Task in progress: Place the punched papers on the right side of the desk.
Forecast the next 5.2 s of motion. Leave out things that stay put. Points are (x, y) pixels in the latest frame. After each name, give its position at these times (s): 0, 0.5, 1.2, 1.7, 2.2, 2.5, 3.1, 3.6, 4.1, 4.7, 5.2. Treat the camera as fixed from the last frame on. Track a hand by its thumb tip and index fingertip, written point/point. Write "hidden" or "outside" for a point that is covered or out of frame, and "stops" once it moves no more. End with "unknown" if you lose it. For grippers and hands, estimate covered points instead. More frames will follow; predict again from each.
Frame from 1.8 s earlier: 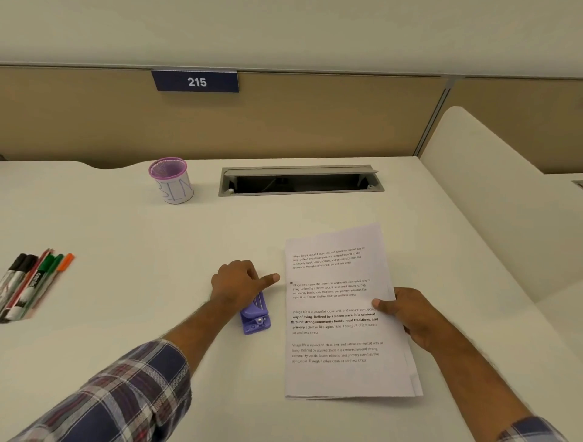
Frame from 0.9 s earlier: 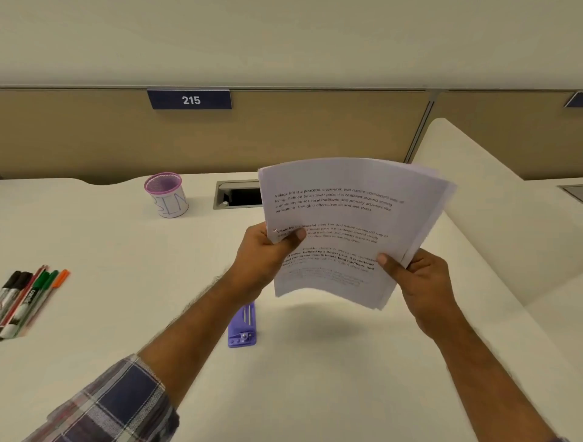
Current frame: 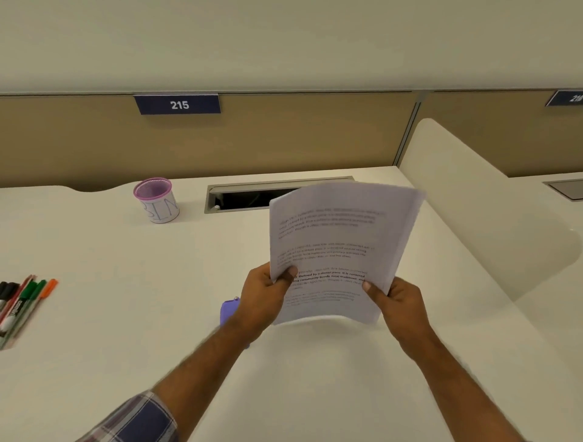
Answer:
stack of printed papers: (335, 252) (288, 236) (318, 262) (324, 256) (333, 252) (334, 256) (326, 260) (324, 255) (353, 262) (411, 248) (412, 240)
left hand: (294, 264)/(301, 261) (278, 255)/(281, 253) (218, 233)/(243, 243) (260, 243)/(264, 239) (276, 262)/(276, 258) (272, 269)/(277, 266) (258, 248)/(230, 234) (306, 280)/(309, 272) (320, 268)/(327, 265) (383, 254)/(385, 250) (387, 243)/(387, 245)
right hand: (365, 283)/(364, 276) (361, 263)/(341, 269) (379, 276)/(369, 259) (383, 268)/(379, 258) (372, 290)/(374, 281) (373, 296)/(373, 287) (360, 299)/(358, 283) (343, 302)/(351, 282) (414, 283)/(401, 277) (458, 262)/(455, 255) (457, 247)/(453, 244)

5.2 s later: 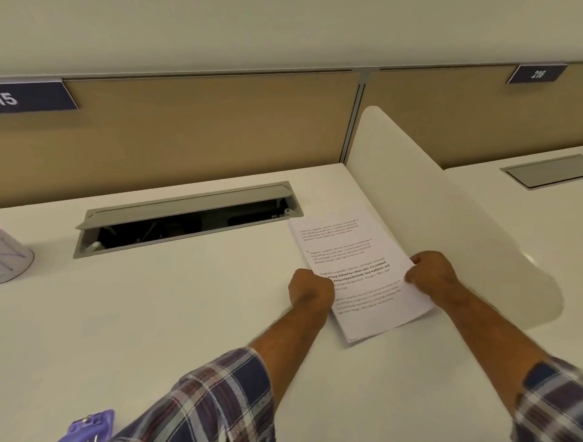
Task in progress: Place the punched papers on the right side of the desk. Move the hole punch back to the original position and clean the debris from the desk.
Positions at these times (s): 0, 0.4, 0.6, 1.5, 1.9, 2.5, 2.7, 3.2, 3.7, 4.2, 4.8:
stack of printed papers: (357, 270) (357, 269) (357, 268) (363, 253) stops
purple hole punch: (89, 430) (89, 430) (89, 430) (89, 430) (89, 430) outside (98, 430) (147, 339) (152, 295) (148, 252) (141, 245)
left hand: (323, 283)/(325, 283) (324, 276)/(314, 275) (325, 276)/(308, 276) (87, 361)/(82, 338) (31, 428)/(36, 374) (33, 424)/(35, 370) (34, 423)/(35, 367) (59, 376)/(49, 332) (60, 375)/(48, 331) stops
right hand: (409, 279)/(405, 273) (406, 278)/(413, 273) (398, 276)/(414, 268) (224, 380)/(241, 337) outside/(118, 400) outside outside/(81, 413) (102, 377)/(141, 330) (112, 317)/(161, 286) (117, 263)/(171, 246) (103, 259)/(170, 235)

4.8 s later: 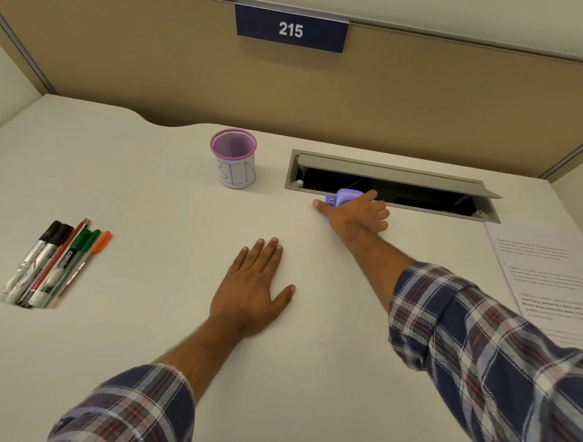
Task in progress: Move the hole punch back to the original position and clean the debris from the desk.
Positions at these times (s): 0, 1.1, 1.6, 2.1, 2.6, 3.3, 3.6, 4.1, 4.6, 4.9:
right hand: (319, 199)/(372, 197) (323, 334)/(321, 338) (326, 260)/(323, 262) (258, 142)/(255, 151) (250, 139)/(242, 143) (320, 276)/(316, 276) (332, 326)/(325, 322) (324, 327)/(320, 334) (347, 284)/(339, 291) (331, 226)/(328, 232)

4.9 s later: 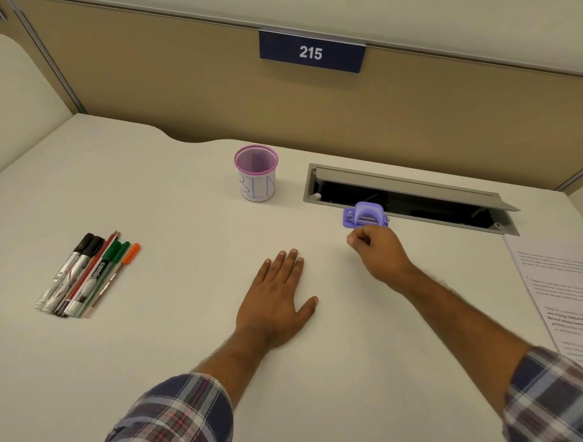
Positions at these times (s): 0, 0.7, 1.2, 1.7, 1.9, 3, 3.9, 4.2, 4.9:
right hand: (352, 238)/(349, 244) (271, 147)/(263, 152) (273, 153)/(267, 157) (347, 191)/(344, 193) (376, 244)/(373, 245) (369, 307)/(363, 314) (377, 290)/(376, 298) (369, 276)/(367, 281) (266, 144)/(261, 155)

